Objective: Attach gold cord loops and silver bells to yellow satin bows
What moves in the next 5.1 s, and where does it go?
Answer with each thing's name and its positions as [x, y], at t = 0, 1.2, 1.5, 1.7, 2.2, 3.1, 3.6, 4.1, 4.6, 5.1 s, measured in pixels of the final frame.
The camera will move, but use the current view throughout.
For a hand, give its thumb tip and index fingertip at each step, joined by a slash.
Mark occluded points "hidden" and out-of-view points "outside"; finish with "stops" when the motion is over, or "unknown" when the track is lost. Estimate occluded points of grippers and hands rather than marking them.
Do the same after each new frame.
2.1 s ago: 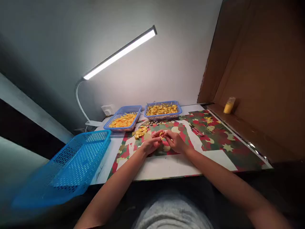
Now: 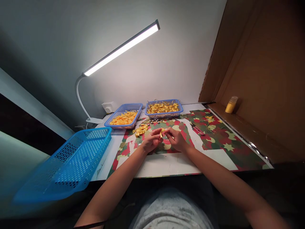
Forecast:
yellow satin bow: [162, 132] [162, 132] [162, 133] [162, 132] [162, 133] [163, 132] [170, 145] [163, 149] [167, 161] [168, 161]
gold cord loop: hidden hidden hidden hidden hidden hidden hidden [169, 154] [172, 161] [172, 161]
left hand: [162, 136]/[161, 129] [162, 136]/[161, 129] [162, 137]/[161, 129] [162, 137]/[161, 129] [163, 137]/[162, 131] [164, 136]/[161, 130] [172, 149]/[169, 141] [164, 154]/[161, 146] [166, 164]/[166, 154] [168, 165]/[167, 154]
right hand: [166, 134]/[166, 137] [166, 133]/[166, 137] [166, 134]/[166, 137] [165, 134]/[166, 137] [163, 133]/[163, 137] [165, 135]/[164, 137] [170, 149]/[169, 150] [174, 155]/[173, 158] [175, 164]/[175, 168] [176, 165]/[177, 170]

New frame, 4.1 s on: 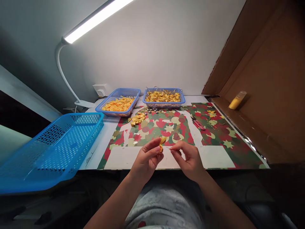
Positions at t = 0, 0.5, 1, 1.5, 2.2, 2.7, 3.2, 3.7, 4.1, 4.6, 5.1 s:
yellow satin bow: [162, 143] [165, 158] [167, 159] [169, 162] [169, 161] [168, 161] [168, 161] [170, 162] [168, 161] [169, 161] [167, 152]
gold cord loop: [168, 149] [171, 158] [171, 158] hidden hidden [170, 158] [171, 157] hidden hidden hidden hidden
left hand: [162, 149]/[160, 140] [165, 162]/[164, 150] [166, 163]/[166, 149] [170, 166]/[169, 151] [170, 166]/[167, 150] [168, 165]/[165, 149] [169, 166]/[168, 151] [171, 166]/[171, 152] [167, 161]/[169, 151] [168, 161]/[167, 152] [167, 154]/[165, 145]
right hand: [173, 150]/[171, 154] [174, 161]/[174, 166] [175, 162]/[176, 168] [172, 164]/[172, 169] [173, 165]/[172, 168] [175, 164]/[173, 167] [173, 163]/[172, 167] [172, 162]/[171, 166] [171, 160]/[173, 166] [170, 160]/[173, 166] [167, 152]/[164, 155]

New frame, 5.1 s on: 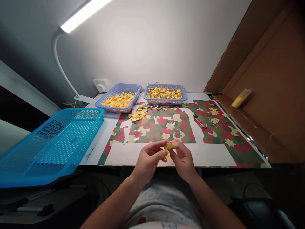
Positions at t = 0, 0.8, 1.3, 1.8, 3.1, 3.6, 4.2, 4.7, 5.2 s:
yellow satin bow: [168, 149] [169, 129] [169, 125] [169, 123] [163, 122] stops
small silver bell: hidden hidden hidden hidden [154, 108] [166, 111] [165, 113] [165, 114] hidden
left hand: [169, 151]/[167, 142] [172, 131]/[174, 124] [174, 125]/[178, 117] [171, 124]/[176, 118] [155, 105]/[154, 103] [169, 112]/[168, 112] [168, 114]/[165, 111] [167, 114]/[166, 115] [166, 111]/[165, 114]
right hand: [168, 149]/[165, 152] [171, 123]/[170, 126] [172, 120]/[170, 123] [171, 118]/[170, 120] [171, 111]/[171, 111] [168, 115]/[168, 117] [167, 116]/[168, 119] [166, 117]/[165, 119] [166, 115]/[165, 117]

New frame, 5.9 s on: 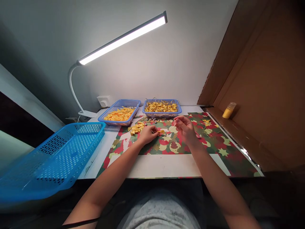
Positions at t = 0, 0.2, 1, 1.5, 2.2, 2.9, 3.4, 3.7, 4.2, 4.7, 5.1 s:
yellow satin bow: [161, 132] [161, 131] [167, 124] stops
gold cord loop: [169, 126] [170, 125] [170, 118] hidden hidden hidden hidden hidden hidden hidden hidden
left hand: [159, 132]/[157, 134] [159, 131]/[158, 132] [165, 125]/[165, 128] [166, 124]/[164, 129] [168, 125]/[166, 128] stops
right hand: [176, 119]/[174, 120] [179, 118]/[177, 120] [171, 111]/[171, 115] [171, 124]/[174, 128] [172, 123]/[174, 128] [171, 125]/[174, 128] [171, 125]/[173, 128] [171, 125]/[174, 128] [171, 126]/[173, 128] stops

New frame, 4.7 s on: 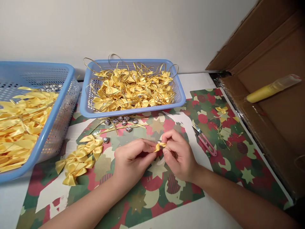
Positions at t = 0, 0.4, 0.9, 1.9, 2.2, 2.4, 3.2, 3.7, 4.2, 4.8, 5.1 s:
yellow satin bow: [160, 146] [160, 150] [158, 148] [156, 153] [151, 153] [148, 148] [140, 146] [146, 150] [153, 156] [148, 150] [150, 157]
gold cord loop: hidden hidden hidden [206, 120] [184, 124] [180, 122] [176, 126] [174, 129] [178, 124] [173, 124] [174, 125]
small silver bell: [159, 142] [159, 143] [157, 143] [157, 151] [146, 145] [142, 142] [143, 147] [144, 151] [148, 155] [144, 150] [146, 156]
left hand: [156, 150]/[155, 156] [158, 152]/[158, 161] [155, 149]/[153, 155] [158, 155]/[159, 155] [154, 153]/[155, 149] [148, 148]/[152, 135] [150, 144]/[149, 141] [146, 147]/[147, 146] [147, 147]/[157, 146] [145, 143]/[142, 147] [149, 148]/[146, 150]
right hand: [166, 149]/[172, 160] [165, 148]/[168, 159] [161, 149]/[165, 145] unknown

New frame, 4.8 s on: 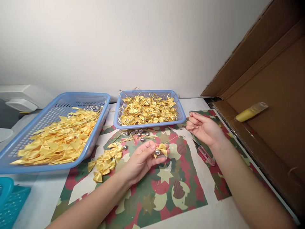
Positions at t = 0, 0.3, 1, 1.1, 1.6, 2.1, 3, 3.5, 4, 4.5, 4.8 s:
yellow satin bow: [162, 150] [163, 155] [167, 164] [166, 165] [171, 171] [175, 176] [181, 183] [178, 180] stops
gold cord loop: [177, 135] [178, 137] [180, 143] [179, 143] [181, 148] [174, 153] [178, 153] [178, 171] stops
small silver bell: [158, 151] [159, 156] [165, 165] [162, 165] hidden hidden hidden hidden hidden hidden hidden
gold cord loop: [138, 137] [138, 137] [138, 137] [138, 137] [138, 137] [138, 137] [138, 137] [142, 137] [149, 138] [153, 139] [154, 139]
left hand: [159, 146]/[156, 150] [162, 149]/[158, 153] [167, 158]/[167, 157] [166, 154]/[168, 157] [172, 176]/[170, 169] [152, 190]/[159, 192] [180, 195]/[181, 181] [134, 140]/[133, 143] [141, 133]/[140, 138] [147, 136]/[146, 143] [153, 153]/[156, 145]
right hand: [189, 111]/[194, 115] [189, 112]/[193, 116] [188, 114]/[193, 117] [187, 115]/[192, 118] [189, 117]/[194, 119] [182, 125]/[185, 127] [175, 125]/[179, 124] [183, 124]/[183, 122] [156, 147]/[155, 141] [162, 141]/[159, 144] [164, 140]/[163, 145]

